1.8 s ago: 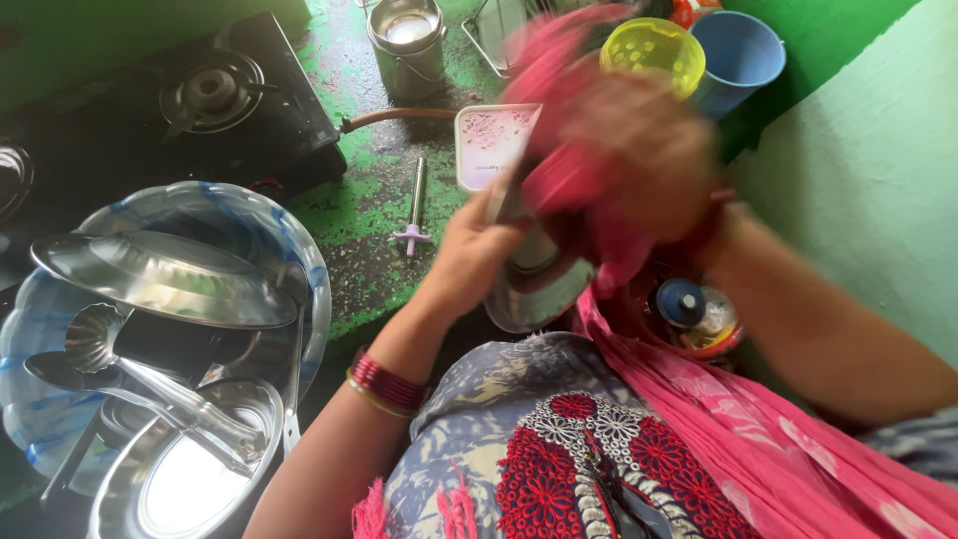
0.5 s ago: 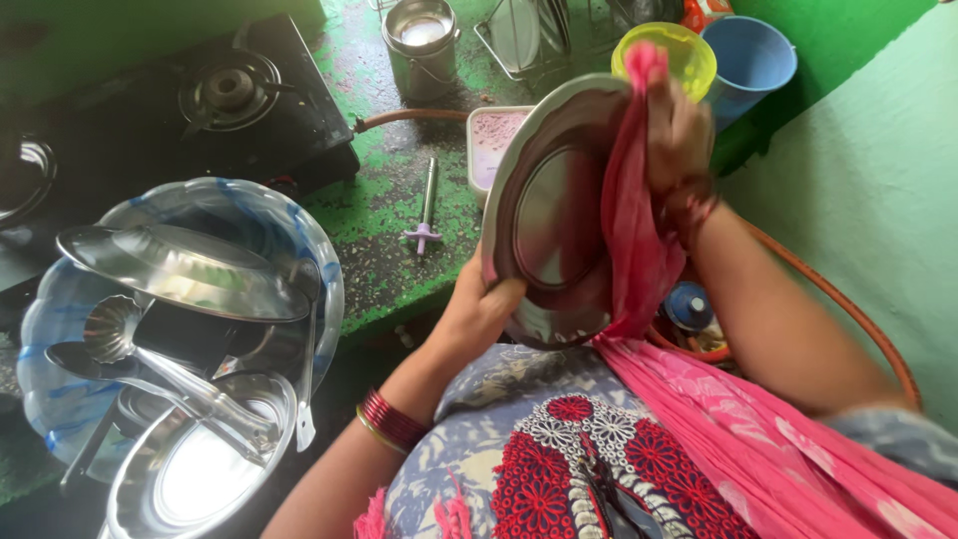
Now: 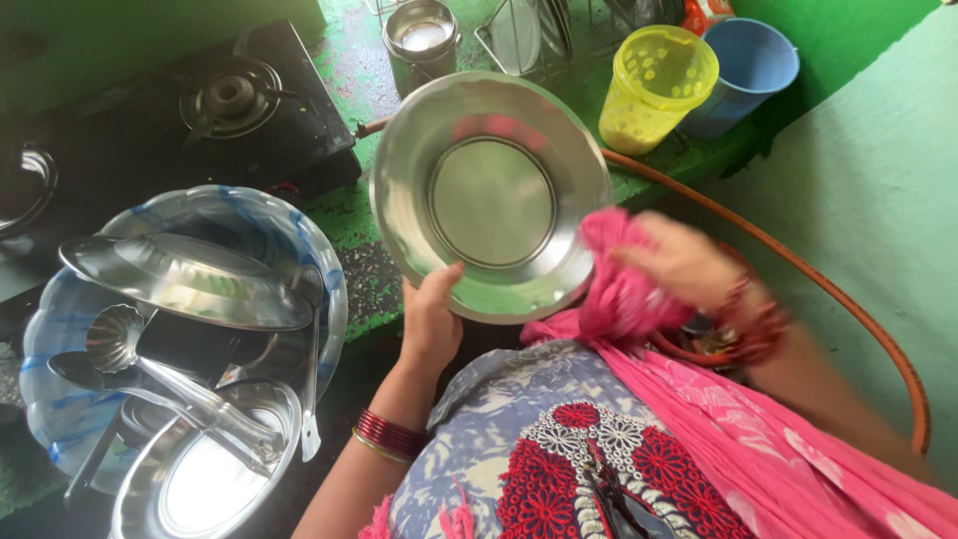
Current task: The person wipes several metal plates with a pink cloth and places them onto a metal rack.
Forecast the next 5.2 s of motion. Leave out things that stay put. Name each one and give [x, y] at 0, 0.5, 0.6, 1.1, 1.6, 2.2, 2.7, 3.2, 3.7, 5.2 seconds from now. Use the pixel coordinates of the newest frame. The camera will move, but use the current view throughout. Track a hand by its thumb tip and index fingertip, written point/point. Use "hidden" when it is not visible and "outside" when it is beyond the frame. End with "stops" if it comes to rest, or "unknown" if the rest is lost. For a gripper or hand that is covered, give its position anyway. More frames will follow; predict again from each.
large steel plate: [491, 198] [505, 207] [509, 199] [470, 194] [463, 161] [453, 161] [458, 168] [470, 176] [487, 173] [594, 9]
pink cloth: [621, 281] [524, 195] [478, 243] [545, 216] [540, 205] [512, 215] [525, 219] [539, 228] [524, 235] [670, 198]
left hand: [453, 265]/[451, 239] [425, 250]/[448, 226] [423, 252]/[449, 228] [408, 241]/[425, 219] [403, 194]/[427, 178] [403, 193]/[439, 178] [391, 200]/[418, 180] [395, 205]/[433, 187] [412, 220]/[444, 200] [509, 53]/[522, 11]
right hand: [617, 244]/[610, 236] [537, 238]/[522, 205] [505, 287]/[478, 237] [527, 224]/[514, 180] [550, 221]/[541, 204] [534, 229]/[518, 212] [539, 236]/[526, 221] [557, 239]/[543, 227] [549, 274]/[533, 242] [681, 140]/[688, 118]

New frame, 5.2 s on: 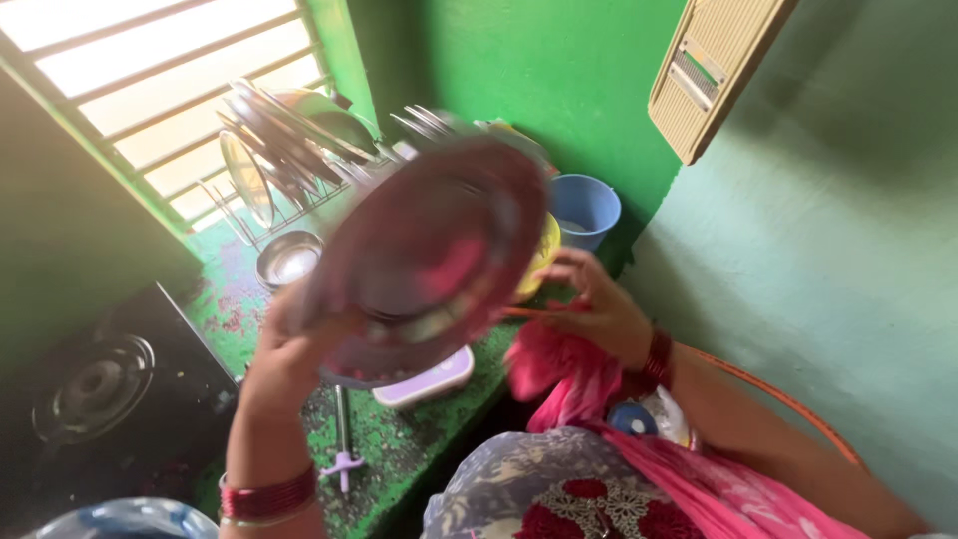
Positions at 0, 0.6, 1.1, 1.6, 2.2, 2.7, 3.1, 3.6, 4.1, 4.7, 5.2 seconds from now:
large steel plate: [427, 255] [387, 192] [402, 150] [451, 113] [462, 134] [453, 152] [447, 166] stops
pink cloth: [561, 367] [522, 313] [507, 268] [523, 247] [533, 268] [527, 252] [595, 358] [558, 413] [527, 476] [507, 517] outside
left hand: [356, 323]/[359, 282] [299, 130]/[309, 85] [332, 115]/[341, 89] [389, 63]/[393, 48] [418, 111]/[410, 77] [393, 136]/[392, 95] [358, 133]/[369, 105] [83, 335]/[49, 356] outside outside outside
right hand: [550, 315]/[550, 291] [480, 258]/[448, 187] [469, 197]/[436, 134] [500, 144]/[476, 89] [489, 159]/[480, 121] [516, 194]/[517, 166] [620, 299]/[581, 320] [584, 412]/[563, 398] [539, 457]/[509, 443] [522, 498]/[496, 474] [513, 521]/[490, 491]

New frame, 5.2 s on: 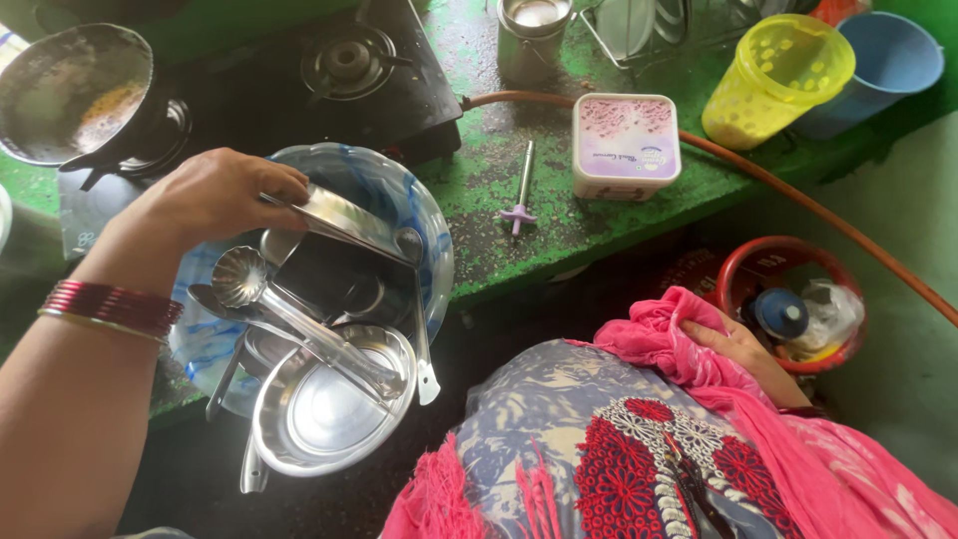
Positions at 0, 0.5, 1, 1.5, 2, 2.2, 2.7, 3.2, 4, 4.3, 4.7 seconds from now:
scalloped steel plate: [341, 222] [343, 224] [328, 196] [209, 44] [524, 121] [508, 101] [640, 112] [658, 159] [645, 136] [593, 139] [621, 138]
pink cloth: [666, 335] [658, 340] [657, 335] [715, 311] [920, 231] [893, 247] [859, 112] [593, 125] [640, 209] [663, 178] [655, 232]
left hand: [292, 223]/[302, 197] [275, 213]/[304, 197] [242, 189]/[249, 186] [138, 59]/[143, 47] [467, 101]/[466, 83] [469, 97]/[474, 93] [546, 124]/[573, 106] [570, 159]/[582, 135] [556, 142]/[567, 117] [518, 151]/[529, 124] [524, 153]/[550, 131]
right hand: [686, 306]/[664, 281] [684, 310]/[663, 283] [685, 306]/[665, 278] [752, 276]/[734, 244] outside outside/[950, 141] outside [595, 195]/[562, 138] [610, 156]/[582, 113] [659, 152]/[657, 98] [666, 182]/[641, 168]

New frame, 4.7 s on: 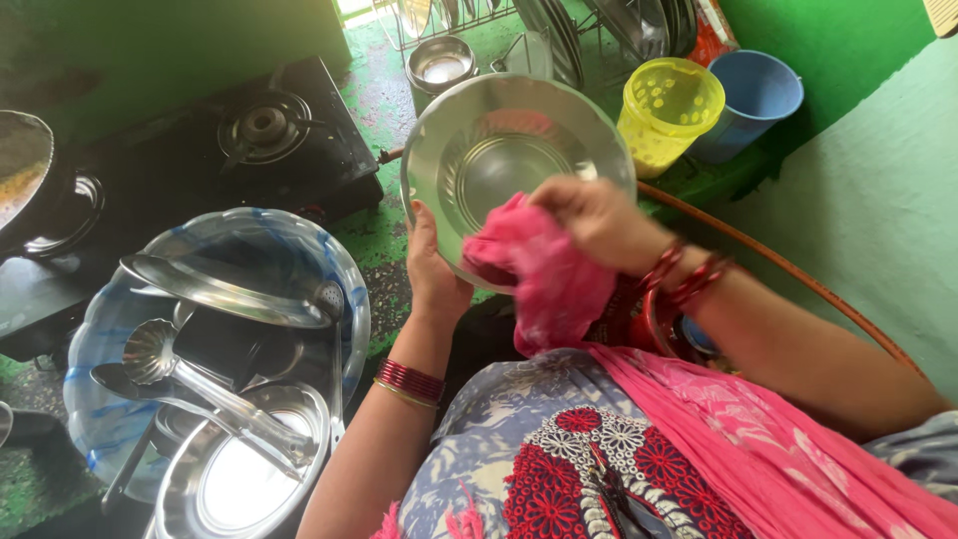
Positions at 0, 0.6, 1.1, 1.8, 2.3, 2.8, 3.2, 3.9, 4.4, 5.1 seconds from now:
scalloped steel plate: [516, 180] [542, 202] [577, 210] [552, 207] [552, 221] [556, 210] [559, 239] [539, 228] [485, 215] [526, 213]
pink cloth: [542, 269] [559, 256] [580, 276] [600, 235] [570, 191] [641, 161] [602, 177] [540, 191] [517, 143] [557, 189]
left hand: [414, 206]/[441, 182] [445, 210]/[471, 187] [509, 246]/[493, 195] [530, 265]/[502, 209] [522, 276]/[524, 234] [542, 272]/[541, 234] [500, 270]/[516, 240] [446, 236]/[487, 222] [406, 237]/[445, 214] [429, 234]/[470, 210]
right hand: [545, 222]/[520, 211] [500, 225]/[477, 165] [481, 192]/[460, 166] [514, 78]/[508, 85] [506, 85]/[506, 100] [498, 93]/[499, 96] [464, 151]/[473, 142] [501, 271]/[468, 251] [556, 190]/[559, 178] [588, 159]/[581, 119]

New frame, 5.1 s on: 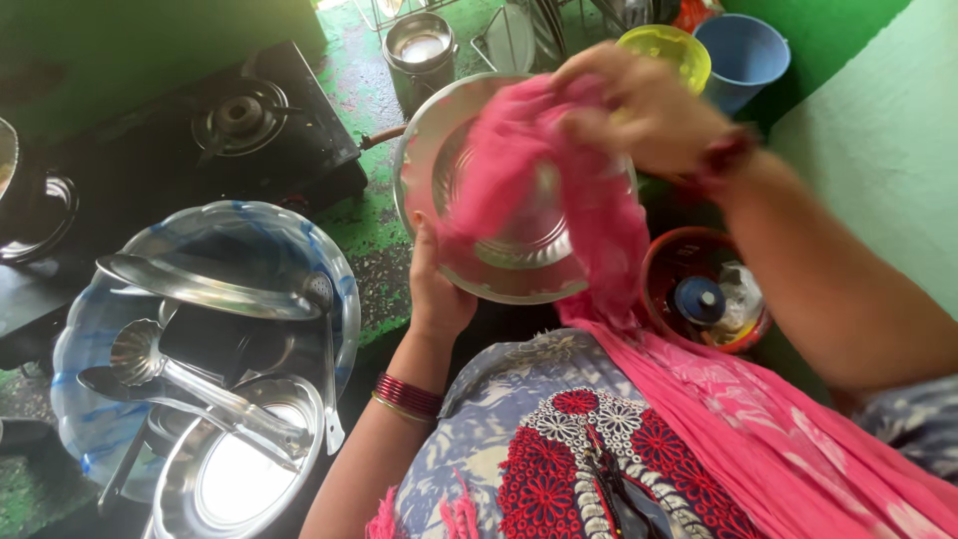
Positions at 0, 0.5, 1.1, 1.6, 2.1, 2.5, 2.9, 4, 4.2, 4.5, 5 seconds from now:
scalloped steel plate: [516, 192] [532, 199] [516, 200] [467, 186] [470, 182] [541, 182] [483, 190] [468, 192] [501, 183] [524, 197] [536, 204]
pink cloth: [546, 165] [438, 205] [446, 235] [527, 229] [552, 232] [533, 266] [521, 277] [549, 271] [548, 280] [590, 230] [481, 255]
left hand: [417, 217]/[459, 191] [436, 231]/[472, 207] [416, 228]/[451, 203] [390, 227]/[435, 198] [396, 222]/[439, 189] [448, 211]/[489, 189] [401, 222]/[446, 194] [402, 231]/[442, 199] [416, 225]/[461, 200] [436, 228]/[482, 199] [442, 234]/[488, 205]
right hand: [577, 132]/[568, 91] [474, 254]/[439, 199] [484, 281]/[452, 247] [532, 234]/[514, 221] [557, 158]/[540, 143] [493, 179]/[470, 166] [533, 253]/[498, 234] [543, 221]/[533, 198] [513, 252]/[502, 245] [526, 151]/[536, 143] [502, 287]/[461, 242]

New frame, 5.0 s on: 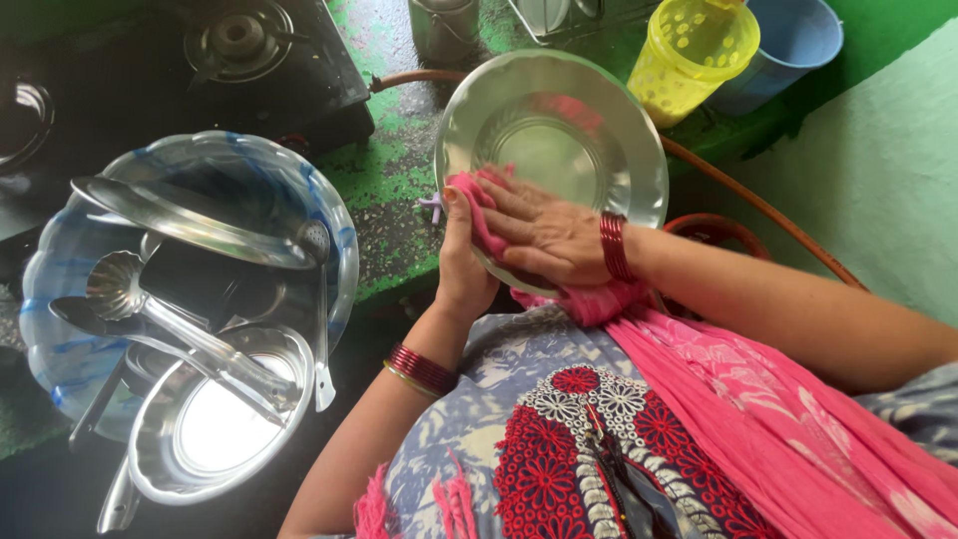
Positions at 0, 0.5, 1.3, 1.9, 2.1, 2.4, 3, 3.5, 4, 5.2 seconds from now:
scalloped steel plate: [551, 168] [488, 152] [478, 117] [489, 128] [505, 144] [479, 139] [480, 134] [496, 143] [494, 145] [533, 171]
pink cloth: [486, 217] [571, 209] [506, 179] [527, 197] [469, 208] [560, 214] [545, 212] [564, 221] [603, 223] [548, 283]
left hand: [448, 189]/[499, 164] [409, 183]/[450, 155] [417, 163]/[455, 136] [409, 161]/[446, 137] [431, 178]/[473, 177] [397, 161]/[433, 139] [406, 164]/[445, 148] [418, 161]/[456, 148] [408, 175]/[443, 153] [433, 190]/[470, 167]
right hand: [505, 253]/[467, 201] [551, 181]/[551, 128] [522, 205]/[516, 185] [540, 215]/[523, 194] [493, 229]/[476, 202] [562, 197]/[546, 181] [552, 207]/[534, 185] [574, 209]/[554, 186] [614, 201]/[587, 182] [473, 228]/[441, 175]

